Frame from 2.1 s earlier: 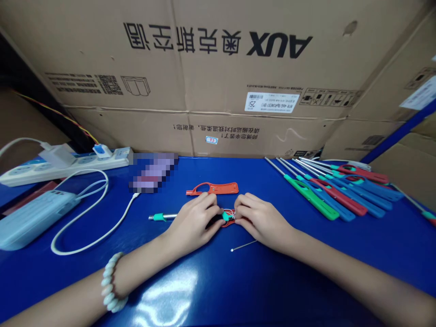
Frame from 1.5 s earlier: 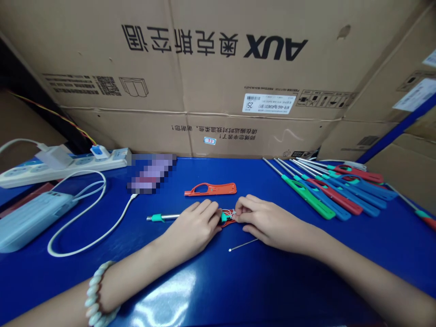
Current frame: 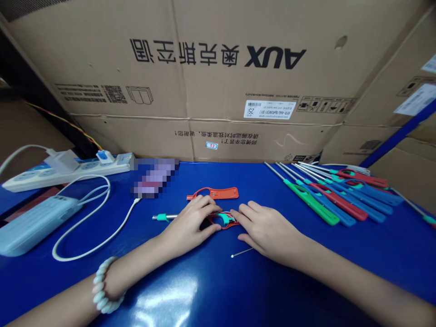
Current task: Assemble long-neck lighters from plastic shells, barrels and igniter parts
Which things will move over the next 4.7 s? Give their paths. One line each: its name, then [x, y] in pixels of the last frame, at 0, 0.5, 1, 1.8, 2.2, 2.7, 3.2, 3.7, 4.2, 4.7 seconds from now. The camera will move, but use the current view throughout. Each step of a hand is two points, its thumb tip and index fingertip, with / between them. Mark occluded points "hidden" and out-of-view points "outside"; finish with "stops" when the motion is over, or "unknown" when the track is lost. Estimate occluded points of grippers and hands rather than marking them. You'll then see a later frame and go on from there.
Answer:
left hand: [220, 225]/[224, 214] [220, 224]/[221, 215] [220, 224]/[222, 215] [220, 225]/[217, 219] [220, 225]/[219, 219] [220, 225]/[219, 219] [219, 224]/[218, 219] [220, 224]/[219, 219] [221, 223]/[218, 221] [219, 220]/[220, 217]
right hand: [240, 235]/[232, 215] [238, 236]/[234, 217] [239, 236]/[234, 217] [239, 235]/[231, 217] [238, 235]/[231, 217] [241, 225]/[233, 221] stops

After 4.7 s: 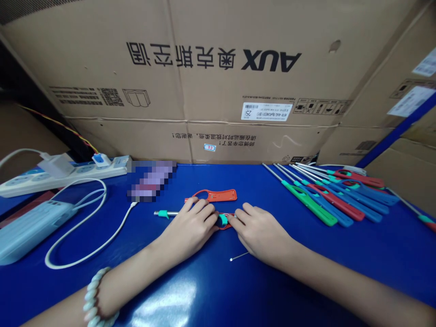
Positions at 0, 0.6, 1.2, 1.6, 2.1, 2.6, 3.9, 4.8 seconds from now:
small screwdriver: [243, 255] [243, 255] [243, 255] [243, 255] [243, 255] [243, 255] [258, 239] [262, 204]
left hand: [218, 223]/[218, 220] [213, 219]/[222, 214] [214, 220]/[222, 218] [214, 220]/[222, 217] [213, 218]/[220, 212] [211, 217]/[217, 212] [208, 215]/[214, 215] [197, 198]/[202, 192]
right hand: [238, 225]/[230, 219] [239, 222]/[230, 215] [239, 227]/[230, 217] [245, 223]/[230, 216] [244, 225]/[231, 217] [243, 223]/[229, 215] [270, 239]/[273, 237] [271, 204]/[271, 204]

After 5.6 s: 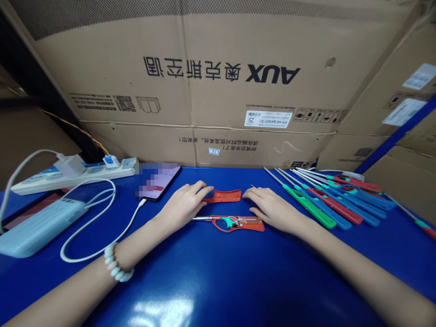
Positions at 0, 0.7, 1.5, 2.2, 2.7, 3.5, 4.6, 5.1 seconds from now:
red plastic shell cover: [221, 196] [223, 202] [230, 209] [234, 212] [237, 219] stops
left hand: [204, 200]/[212, 190] [201, 199]/[213, 191] [205, 207]/[218, 201] [204, 203]/[211, 201] [209, 217]/[216, 214] [209, 218]/[213, 219] [213, 219]/[215, 221] [217, 222]/[212, 224]
right hand: [253, 207]/[244, 202] [253, 208]/[249, 209] [241, 222]/[233, 199] [248, 217]/[244, 212] [249, 224]/[245, 217] [249, 228]/[245, 219] [249, 230]/[248, 221] [244, 231]/[243, 226]

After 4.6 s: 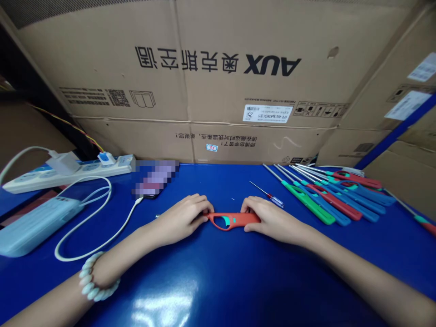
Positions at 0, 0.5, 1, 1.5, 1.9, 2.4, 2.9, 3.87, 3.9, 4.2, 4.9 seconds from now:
red long-neck lighter body with metal barrel: [225, 223] [224, 221] [222, 217] [221, 212] [224, 223] [226, 222] [237, 202] [225, 221] [226, 221] [228, 219] [223, 224]
red plastic shell cover: [235, 220] [233, 218] [232, 214] [231, 211] [232, 224] [233, 223] [244, 204] [233, 222] [233, 222] [235, 220] [230, 225]
left hand: [210, 216]/[213, 218] [215, 219]/[210, 221] [211, 213]/[208, 216] [212, 208]/[208, 210] [221, 220]/[219, 220] [223, 223]/[222, 215] [194, 199]/[188, 197] [181, 181]/[173, 179] [177, 181]/[169, 180] [207, 204]/[208, 193] [219, 226]/[207, 233]
right hand: [247, 228]/[247, 218] [242, 228]/[242, 223] [242, 221]/[241, 219] [246, 220]/[247, 218] [240, 230]/[242, 228] [238, 229]/[241, 228] [249, 209]/[252, 209] [241, 228]/[242, 227] [241, 228]/[242, 227] [243, 225]/[245, 224] [233, 227]/[240, 224]

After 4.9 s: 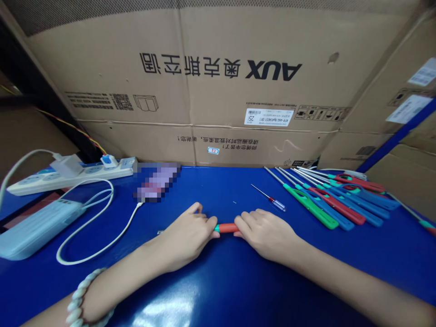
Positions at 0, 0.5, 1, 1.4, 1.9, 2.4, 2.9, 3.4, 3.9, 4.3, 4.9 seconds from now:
red long-neck lighter body with metal barrel: [225, 228] [227, 230] [224, 218] [225, 224] [215, 229] [205, 227] stops
red plastic shell cover: [232, 229] [233, 231] [235, 220] [236, 226] [234, 231] [228, 224] stops
left hand: [221, 229]/[209, 236] [221, 228]/[213, 234] [217, 217]/[213, 221] [223, 230]/[235, 222] [225, 235]/[235, 233] [226, 232]/[226, 229] [227, 232]/[227, 228] [227, 232]/[227, 228] [227, 232]/[228, 229] [227, 233]/[228, 229] [223, 228]/[226, 228]
right hand: [235, 230]/[242, 228] [235, 235]/[242, 231] [240, 223]/[239, 214] [237, 233]/[237, 222] [243, 207]/[235, 204] [243, 206]/[243, 211] [238, 215]/[240, 223] [237, 216]/[240, 221] [237, 214]/[240, 219] [238, 220]/[239, 223] [277, 201]/[280, 203]

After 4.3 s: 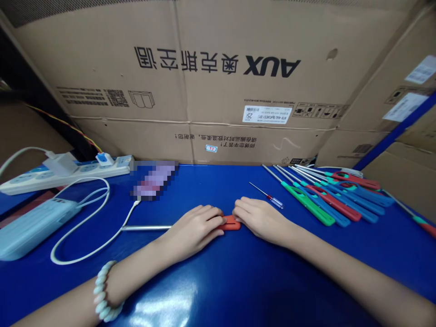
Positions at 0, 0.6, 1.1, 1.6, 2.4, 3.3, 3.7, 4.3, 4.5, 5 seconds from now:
red long-neck lighter body with metal barrel: [203, 225] [203, 224] [203, 224] [204, 224] [209, 234] stops
red plastic shell cover: [228, 223] [226, 222] [228, 222] [228, 222] [236, 233] stops
small screwdriver: [269, 197] [268, 198] [255, 194] [254, 197] [255, 204] [255, 207] [257, 207] [257, 205] [257, 206] [259, 208]
left hand: [225, 231]/[226, 227] [221, 226]/[223, 225] [221, 227]/[225, 226] [220, 228]/[225, 227] [225, 241]/[236, 236] stops
right hand: [235, 217]/[236, 220] [275, 199]/[277, 200] [260, 187]/[260, 185] [257, 191]/[256, 190] [254, 200]/[248, 196] [258, 202]/[245, 199] [255, 204]/[245, 198] [255, 204]/[242, 191] [253, 207]/[244, 196] [253, 211]/[245, 198]

